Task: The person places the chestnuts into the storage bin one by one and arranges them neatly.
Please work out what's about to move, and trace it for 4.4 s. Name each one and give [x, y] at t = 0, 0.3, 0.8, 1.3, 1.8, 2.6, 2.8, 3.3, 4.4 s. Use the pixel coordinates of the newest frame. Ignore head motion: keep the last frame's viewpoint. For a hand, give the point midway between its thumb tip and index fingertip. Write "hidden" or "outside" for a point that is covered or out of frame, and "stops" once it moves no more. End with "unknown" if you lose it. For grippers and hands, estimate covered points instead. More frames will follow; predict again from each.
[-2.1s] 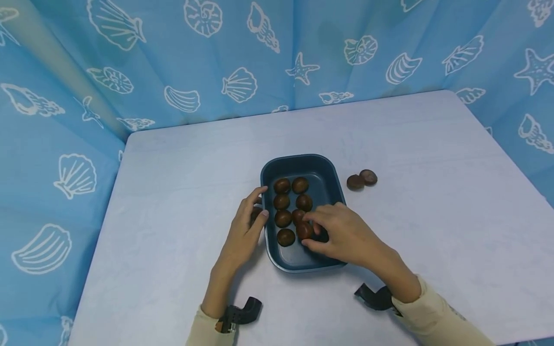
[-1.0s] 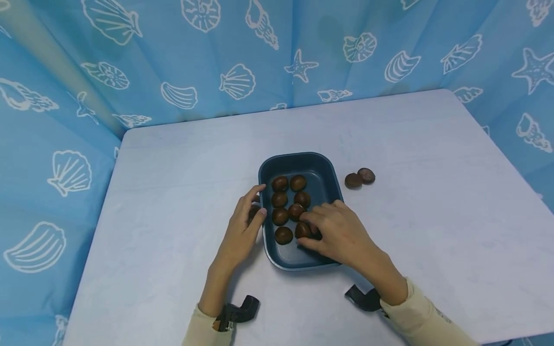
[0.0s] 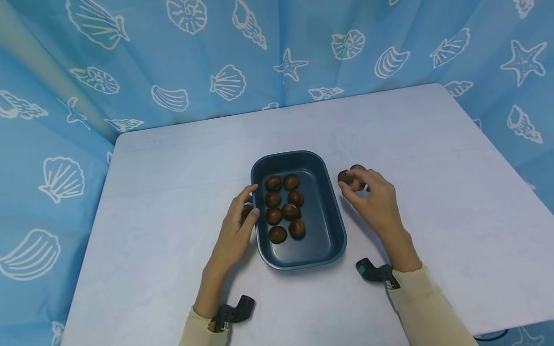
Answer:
brown chestnut: [345, 178] [346, 177] [345, 179] [342, 179] [342, 178] [339, 182] [336, 185] [314, 202] [290, 234]
right hand: [347, 181] [350, 177] [348, 180] [348, 184] [347, 181] [345, 186] [340, 190] [320, 205] [295, 236]

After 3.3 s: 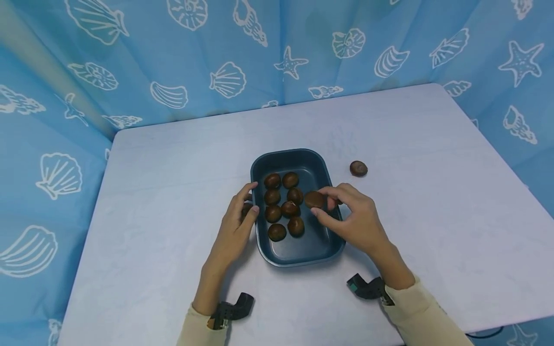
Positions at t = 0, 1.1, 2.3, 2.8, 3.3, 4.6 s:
brown chestnut: [314, 200] [289, 232] [276, 250] stops
right hand: [319, 203] [295, 234] [281, 247] [306, 204] [355, 171] [362, 176]

